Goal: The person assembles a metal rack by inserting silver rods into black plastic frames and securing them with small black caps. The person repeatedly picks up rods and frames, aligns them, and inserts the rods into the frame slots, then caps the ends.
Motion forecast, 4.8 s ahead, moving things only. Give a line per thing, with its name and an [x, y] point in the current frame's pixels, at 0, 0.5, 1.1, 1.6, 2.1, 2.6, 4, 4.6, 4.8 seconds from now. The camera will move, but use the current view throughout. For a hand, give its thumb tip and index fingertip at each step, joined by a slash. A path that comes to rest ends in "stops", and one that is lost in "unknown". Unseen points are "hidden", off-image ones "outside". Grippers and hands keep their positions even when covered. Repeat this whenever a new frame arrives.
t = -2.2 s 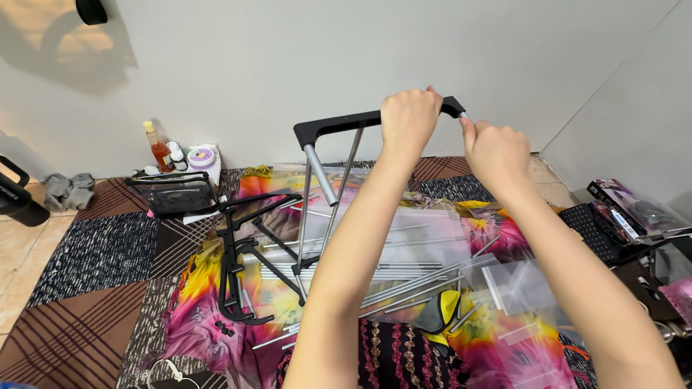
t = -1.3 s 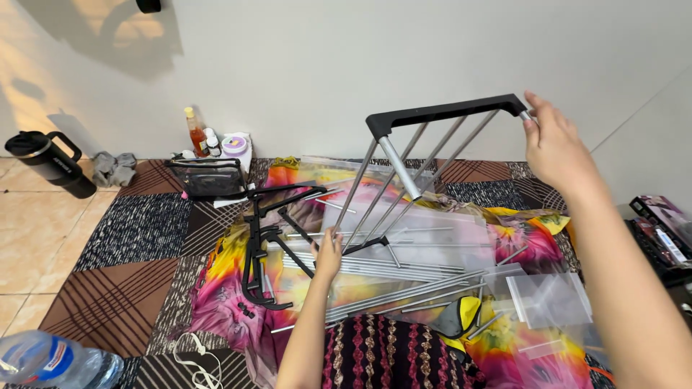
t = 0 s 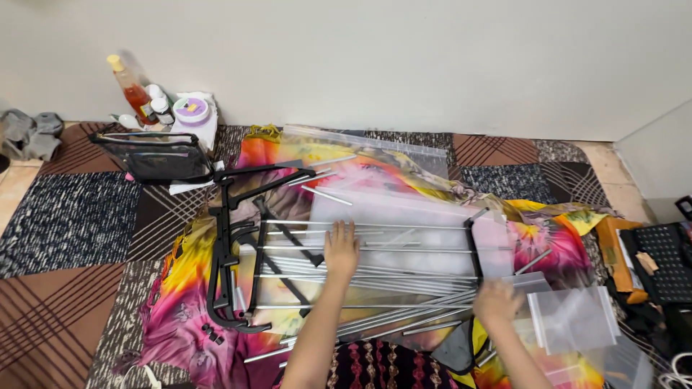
rack shelf of silver rods with black end frames: [365, 265] [374, 264] [375, 260] [376, 251] stops
small black cap: hidden hidden hidden hidden hidden hidden [293, 278] [343, 297] [345, 302]
small black cap: hidden hidden hidden hidden hidden hidden [292, 282] [333, 300] [332, 307]
left hand: [357, 239]/[350, 220] [343, 272]/[330, 251] [329, 267]/[314, 246] [221, 319]/[202, 304] [225, 338]/[211, 323] [226, 334]/[217, 331] [281, 277]/[290, 271] [314, 282]/[324, 288] [293, 298]/[293, 300]
right hand: [485, 289]/[489, 277] [402, 275]/[411, 254] [391, 263]/[399, 240] [297, 289]/[302, 277] [233, 347]/[221, 338] [228, 341]/[227, 330] [304, 279]/[301, 274] [342, 298]/[338, 294] [341, 291]/[338, 287]

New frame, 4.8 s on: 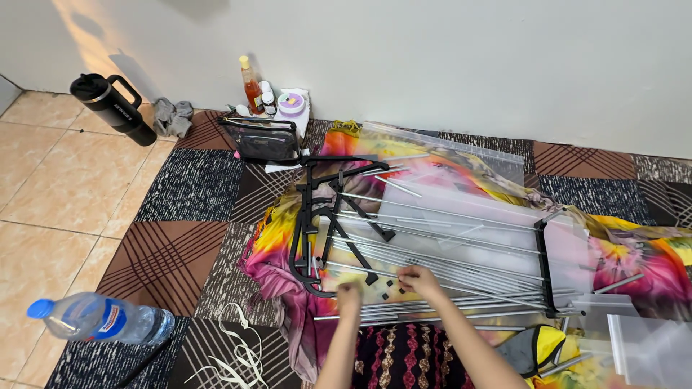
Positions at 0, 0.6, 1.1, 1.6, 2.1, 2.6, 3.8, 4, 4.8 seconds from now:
rack shelf of silver rods with black end frames: [438, 242] [461, 237] [500, 188] [526, 181] [536, 184] [541, 183] [542, 183] [548, 184] [543, 194]
small black cap: [402, 287] [452, 235] [639, 191] outside outside outside outside hidden hidden
left hand: [354, 275]/[353, 279] [359, 231]/[355, 229] [558, 187]/[534, 176] [644, 220]/[619, 200] [690, 234]/[658, 218] [688, 250]/[635, 228] outside/[654, 211] outside/[648, 224] [641, 190]/[662, 176]
right hand: [400, 276]/[397, 273] [457, 237]/[447, 225] [627, 189]/[622, 170] outside outside outside outside outside [671, 233]/outside

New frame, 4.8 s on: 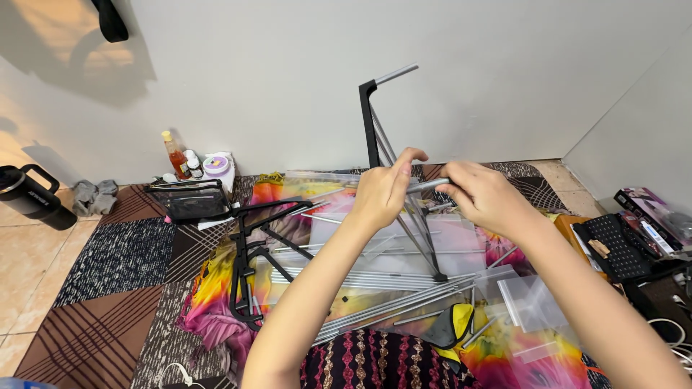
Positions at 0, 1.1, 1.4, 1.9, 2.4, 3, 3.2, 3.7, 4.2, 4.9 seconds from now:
rack shelf of silver rods with black end frames: [398, 189] [392, 236] [392, 240] [389, 238] [389, 238] [389, 238] [389, 238] [389, 238] [389, 238] [393, 245]
small black cap: hidden [307, 239] [303, 268] [302, 270] [302, 270] [302, 270] [302, 270] [302, 270] [302, 270] [305, 284]
small black cap: [345, 298] [345, 298] [345, 298] [343, 292] [357, 266] [371, 239] [377, 236] [379, 233] hidden hidden
left hand: [408, 165]/[424, 157] [307, 266]/[303, 249] [306, 278]/[293, 268] [347, 307]/[342, 296] [343, 274]/[337, 254] [362, 265]/[355, 250] [371, 261]/[366, 246] [387, 251]/[379, 239] [383, 242]/[381, 231] [313, 252]/[314, 260]
right hand: [438, 187]/[450, 179] [402, 269]/[400, 266] [391, 274]/[389, 265] [353, 308]/[352, 295] [351, 266]/[348, 259] [380, 249]/[378, 242] [390, 246]/[386, 237] [390, 243]/[391, 237] [390, 239]/[387, 237] [389, 275]/[383, 273]

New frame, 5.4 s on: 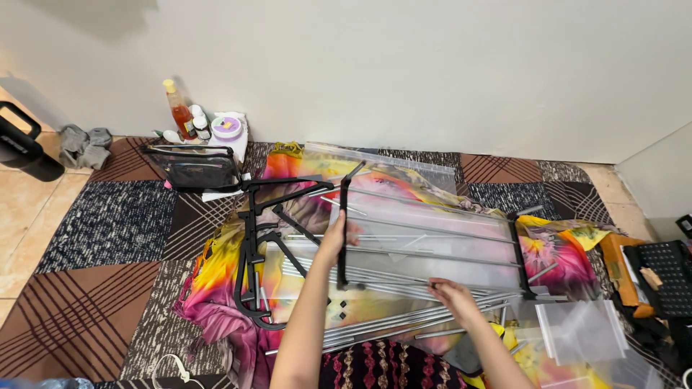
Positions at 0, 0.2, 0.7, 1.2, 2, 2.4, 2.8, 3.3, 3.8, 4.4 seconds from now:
rack shelf of silver rods with black end frames: [430, 243] [441, 234] [458, 242] [461, 246] [489, 274] [489, 300] [459, 322] [439, 308] [424, 300] [413, 285]
small black cap: [360, 286] [407, 284] outside outside outside outside outside outside outside outside
small black cap: hidden hidden [649, 204] [639, 209] [652, 227] [633, 241] [630, 234] [584, 221] [560, 234] hidden
left hand: [340, 213]/[353, 224] [368, 188]/[376, 203] [456, 215]/[439, 218] [471, 229]/[452, 228] [606, 225]/[604, 199] [619, 261]/[594, 221] [617, 264]/[573, 227] [585, 255]/[548, 225] [583, 230]/[527, 220] [535, 203]/[486, 214]
right hand: [439, 283]/[431, 279] [476, 263]/[471, 254] [646, 213]/[671, 200] [638, 222]/[658, 209] [657, 246]/[678, 230] [646, 261]/[659, 251] [653, 260]/[676, 256] [599, 242]/[610, 237] [562, 254]/[588, 243] [543, 227]/[532, 254]

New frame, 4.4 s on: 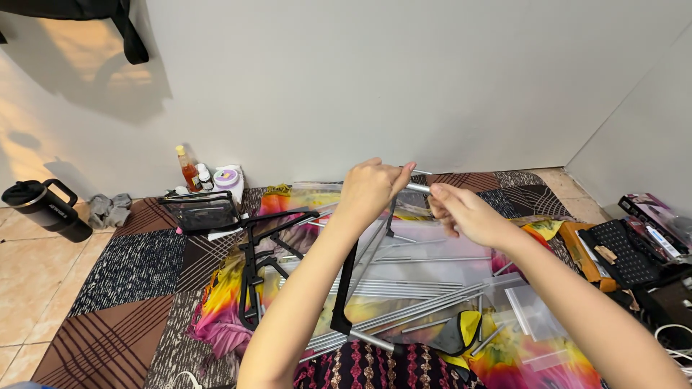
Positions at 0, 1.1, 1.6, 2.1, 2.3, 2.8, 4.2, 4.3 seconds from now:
small black cap: [398, 349] [383, 341] [342, 335] [293, 298] [290, 303] [285, 314] hidden hidden
small black cap: hidden [343, 173] [324, 182] [289, 203] [286, 212] [281, 232] hidden hidden
small black cap: hidden hidden [339, 309] [339, 309] [339, 309] [338, 310] [486, 244] [484, 234]
left hand: [415, 167]/[396, 183] [316, 161]/[316, 188] [292, 185]/[298, 187] [283, 294]/[298, 294] [279, 301]/[286, 300] [317, 324]/[297, 322] [354, 268]/[356, 260] [347, 254]/[347, 249]
right hand: [434, 187]/[437, 209] [448, 213]/[434, 208] [378, 266]/[377, 261] [352, 266]/[354, 262] [349, 268]/[347, 262] [345, 314]/[338, 304] [495, 237]/[489, 239] [498, 226]/[488, 227]

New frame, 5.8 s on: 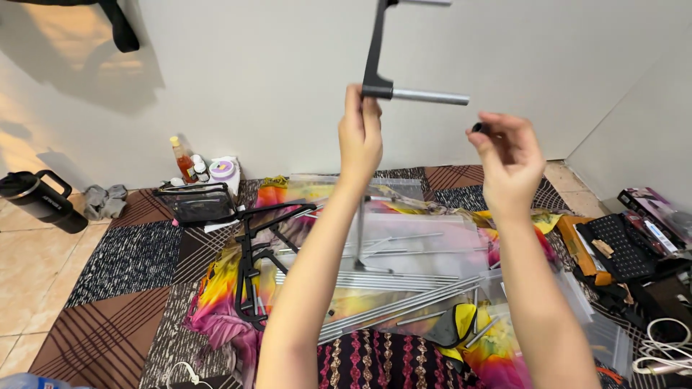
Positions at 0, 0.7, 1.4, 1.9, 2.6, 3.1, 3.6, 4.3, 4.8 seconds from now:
rack shelf of silver rods with black end frames: [368, 151] [377, 193] [375, 197] [375, 204] [380, 204] [377, 205] [376, 203] [380, 194] [376, 181]
small black cap: [390, 270] [396, 309] [398, 313] [394, 325] [393, 324] [394, 328] [387, 324] [385, 319] hidden
small black cap: [478, 128] [482, 168] [477, 170] [473, 190] [477, 182] [475, 182] [474, 183] [482, 175] [487, 151]
left hand: [369, 96]/[373, 97] [386, 154]/[389, 150] [400, 172]/[383, 149] [435, 161]/[418, 176] [443, 155]/[422, 176] [436, 157]/[418, 179] [441, 153]/[420, 177] [399, 207]/[370, 166] [346, 276]/[332, 258]
right hand: [477, 135]/[489, 125] [481, 177]/[489, 167] [471, 177]/[479, 168] [469, 194]/[477, 187] [470, 187]/[476, 183] [473, 166]/[472, 186] [469, 163]/[474, 193] [406, 239]/[402, 226] [362, 265]/[358, 264]

